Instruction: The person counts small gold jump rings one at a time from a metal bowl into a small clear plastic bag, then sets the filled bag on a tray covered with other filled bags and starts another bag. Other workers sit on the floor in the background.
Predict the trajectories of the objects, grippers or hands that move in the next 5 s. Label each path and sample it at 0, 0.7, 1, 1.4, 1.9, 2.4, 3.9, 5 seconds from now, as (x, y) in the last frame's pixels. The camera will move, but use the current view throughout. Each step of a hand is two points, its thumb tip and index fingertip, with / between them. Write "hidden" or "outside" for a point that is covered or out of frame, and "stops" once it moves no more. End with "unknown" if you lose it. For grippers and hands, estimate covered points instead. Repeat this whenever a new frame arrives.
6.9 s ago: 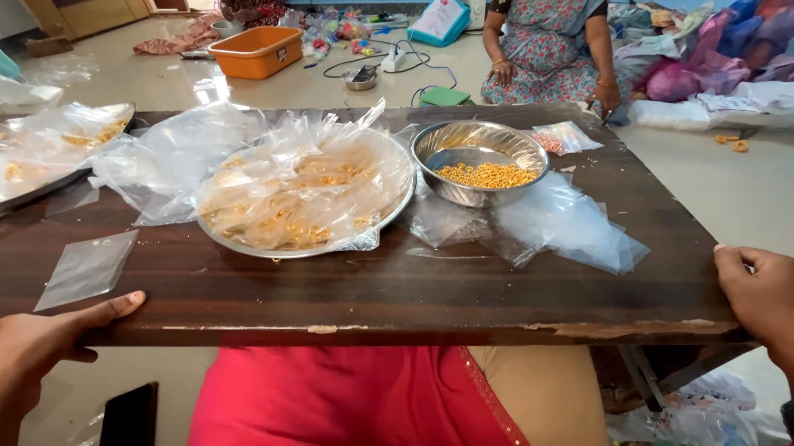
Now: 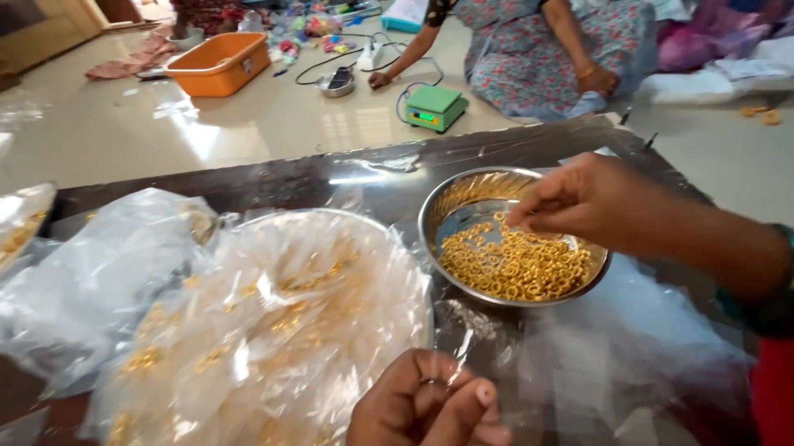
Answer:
small clear plastic bag: (457, 378) (487, 354) (479, 366) (493, 364) (495, 372) (496, 383) stops
bunch of gold jump rings: hidden (555, 298) (527, 335) (532, 304) (532, 318) (533, 332) (536, 364) (527, 381)
left hand: (477, 386)/(466, 384) (505, 357)/(473, 301) (491, 359)/(460, 305) (497, 366)/(478, 310) (483, 352)/(475, 326) (490, 365)/(476, 357) (491, 381)/(470, 382) (467, 371)/(445, 364)
right hand: (527, 225)/(509, 221) (566, 302)/(545, 282) (547, 324)/(520, 302) (541, 294)/(523, 278) (533, 318)/(517, 309) (525, 323)/(502, 304) (535, 345)/(516, 340) (537, 317)/(521, 300)

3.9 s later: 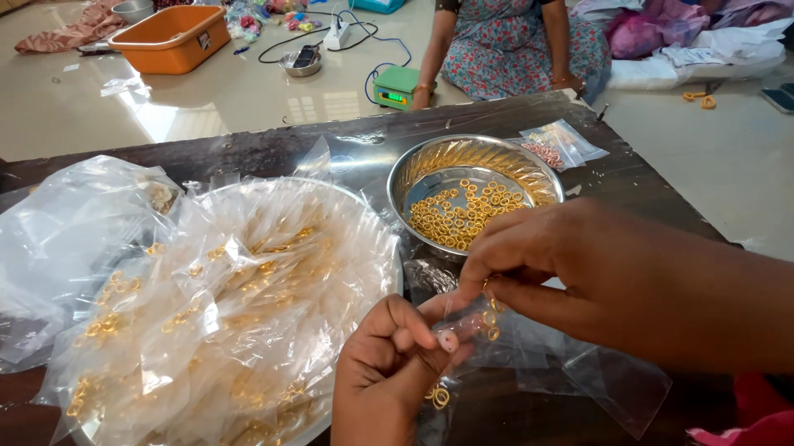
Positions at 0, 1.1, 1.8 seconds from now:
bunch of gold jump rings: (490, 320) (485, 336) (469, 342)
left hand: (449, 341)/(429, 341) (426, 332)/(405, 326) (424, 329)/(391, 283)
right hand: (488, 299)/(472, 297) (489, 272)/(475, 258) (516, 285)/(497, 268)

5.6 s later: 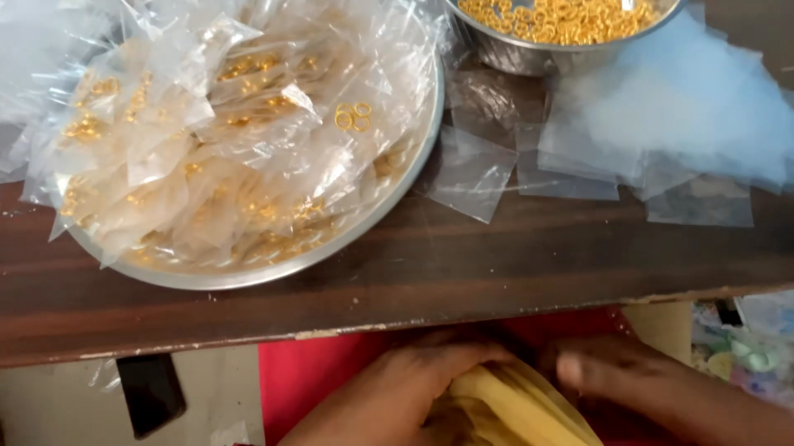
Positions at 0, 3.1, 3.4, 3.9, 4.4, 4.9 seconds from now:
small clear plastic bag: hidden (508, 198) (503, 191) (507, 176) (534, 176) (534, 185)
bunch of gold jump rings: hidden (634, 105) (623, 154) (664, 105) (619, 99) (588, 126)
left hand: (466, 426)/(506, 362) (512, 214)/(516, 210) (495, 180)/(503, 167) (507, 191)/(497, 182) (524, 195)/(498, 182) (523, 200)/(497, 187)
right hand: (552, 358)/(550, 371) (605, 176)/(554, 135) (568, 175)/(573, 187) (615, 161)/(600, 149) (597, 130)/(570, 145) (571, 156)/(575, 166)

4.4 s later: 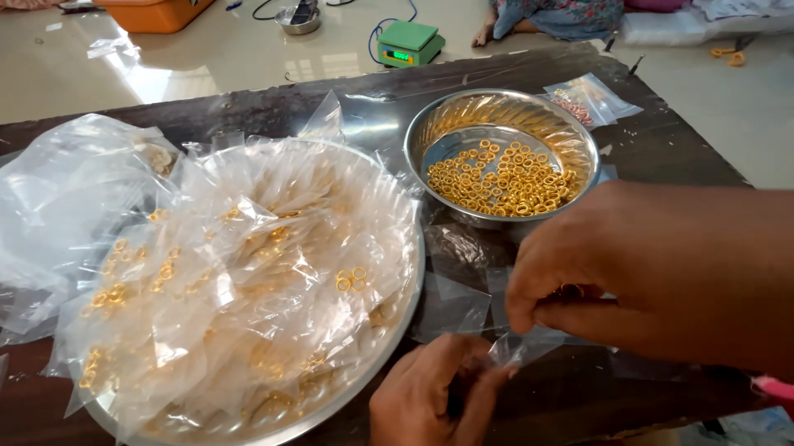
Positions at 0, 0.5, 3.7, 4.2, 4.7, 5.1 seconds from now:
small clear plastic bag: (511, 349) (513, 357) (286, 192) stops
bunch of gold jump rings: (568, 291) (548, 311) (289, 183) stops
bunch of gold jump rings: hidden hidden hidden hidden (491, 178) (552, 251)
right hand: (551, 324)/(533, 332) (533, 346)/(539, 352) (514, 255)/(486, 221) (485, 168)/(477, 164) (503, 161)/(498, 161) (561, 228)/(529, 242)

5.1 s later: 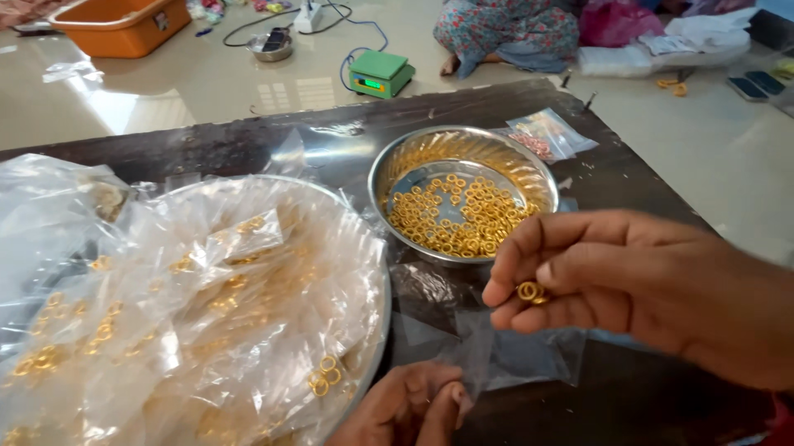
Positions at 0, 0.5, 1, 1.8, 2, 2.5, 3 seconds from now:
small clear plastic bag: (466, 365) (484, 366) (488, 370) (496, 381) (499, 376) (501, 377) (479, 373)
bunch of gold jump rings: (532, 292) (550, 302) (531, 315) (524, 330) (524, 332) (504, 384) (489, 383)
left hand: (451, 387)/(443, 368) (479, 398)/(468, 373) (489, 401)/(475, 374) (502, 417)/(479, 381) (503, 418)/(478, 380) (495, 415)/(479, 380) (454, 387)/(459, 362)
right hand: (541, 268)/(509, 281) (574, 298)/(534, 268) (535, 329)/(510, 296) (538, 342)/(508, 301) (526, 342)/(501, 307) (503, 349)/(489, 303) (498, 229)/(491, 199)

